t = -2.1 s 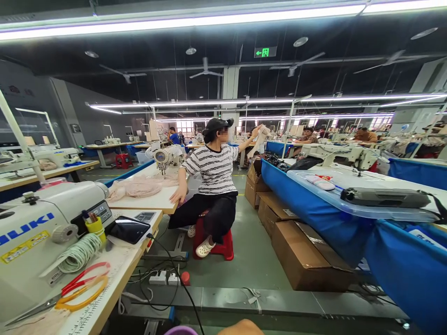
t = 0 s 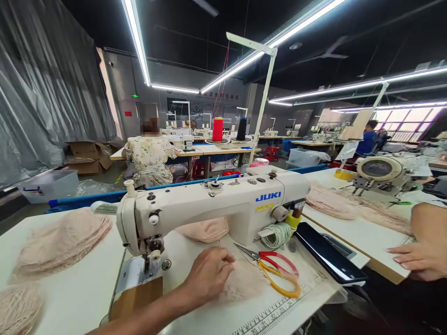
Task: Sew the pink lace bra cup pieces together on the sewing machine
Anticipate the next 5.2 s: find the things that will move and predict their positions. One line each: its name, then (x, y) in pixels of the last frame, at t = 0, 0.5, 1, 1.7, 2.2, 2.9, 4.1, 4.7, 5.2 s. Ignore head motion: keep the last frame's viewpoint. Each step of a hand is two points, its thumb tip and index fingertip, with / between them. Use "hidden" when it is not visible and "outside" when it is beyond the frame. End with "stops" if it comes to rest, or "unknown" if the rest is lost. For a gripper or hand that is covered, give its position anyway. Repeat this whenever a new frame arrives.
pink lace bra cup piece: (241, 281) (238, 280) outside outside outside (146, 305) (145, 279) (147, 280) (149, 276)
left hand: (230, 266)/(234, 265) (243, 259)/(240, 265) outside outside outside (128, 303)/(134, 301) (131, 282)/(143, 282) (136, 279)/(141, 284) (133, 285)/(140, 293)

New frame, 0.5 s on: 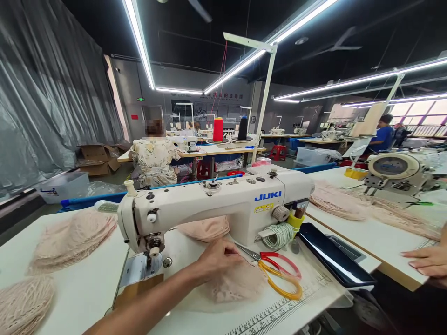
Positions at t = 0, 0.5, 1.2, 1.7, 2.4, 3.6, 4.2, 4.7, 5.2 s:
pink lace bra cup piece: (236, 279) outside outside outside (147, 300) (145, 275) (147, 277) (150, 273) (151, 272)
left hand: (241, 258)/(239, 264) outside outside outside (129, 298)/(135, 296) (132, 278)/(144, 278) (138, 276)/(142, 280) (134, 280)/(141, 288) (137, 285)/(143, 288)

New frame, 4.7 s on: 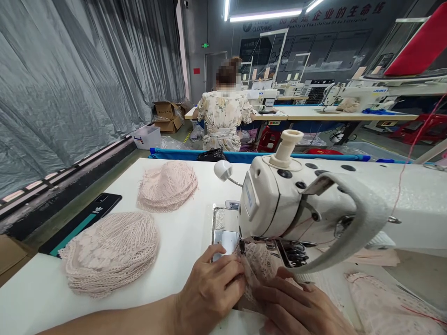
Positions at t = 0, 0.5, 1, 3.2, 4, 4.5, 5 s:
pink lace bra cup piece: (258, 270) (259, 268) (257, 269) (245, 321) outside (251, 332) (245, 311)
left hand: (243, 274)/(247, 283) (245, 281)/(249, 284) (248, 281)/(251, 279) outside (242, 304)/(242, 302) (238, 299)/(223, 309) (233, 280)/(238, 280)

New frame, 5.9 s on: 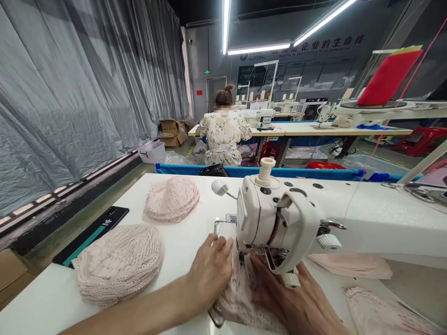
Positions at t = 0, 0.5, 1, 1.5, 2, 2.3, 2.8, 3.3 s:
pink lace bra cup piece: (243, 290) (245, 280) stops
left hand: (230, 257)/(231, 261) (246, 310)/(241, 317) (244, 293)/(246, 300) (247, 302)/(240, 315) (242, 300)/(239, 317) (244, 302)/(244, 319) (238, 305)/(238, 318) (244, 309)/(248, 307)
right hand: (262, 285)/(253, 262) outside/(252, 312) (258, 323)/(267, 314) (271, 302)/(261, 308) (271, 311)/(261, 326) (270, 310)/(262, 325) (266, 311)/(252, 313) (269, 320)/(257, 315)

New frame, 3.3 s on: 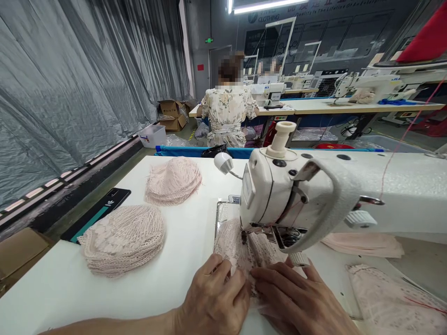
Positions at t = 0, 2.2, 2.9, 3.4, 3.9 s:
pink lace bra cup piece: (247, 258) (236, 229) (226, 212) (200, 276) (186, 319)
left hand: (245, 283)/(249, 281) (231, 258)/(233, 253) (228, 232)/(233, 236) (192, 327)/(198, 334) (242, 292)/(271, 281)
right hand: (271, 294)/(257, 289) (257, 298)/(253, 267) (260, 275)/(257, 244) (254, 311)/(241, 293) outside/(246, 327)

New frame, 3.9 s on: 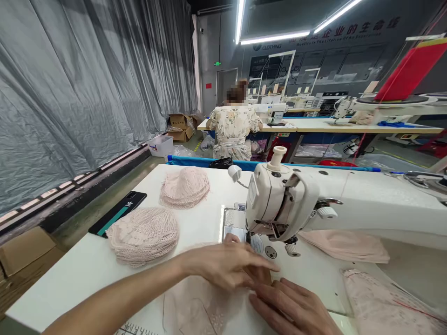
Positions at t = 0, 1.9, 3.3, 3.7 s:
pink lace bra cup piece: (203, 298) (204, 265) (222, 229) (219, 224)
left hand: (249, 279)/(273, 271) (238, 269)/(238, 273) (248, 258)/(247, 262) (250, 263)/(249, 248)
right hand: (286, 324)/(252, 301) (271, 290)/(253, 285) unknown

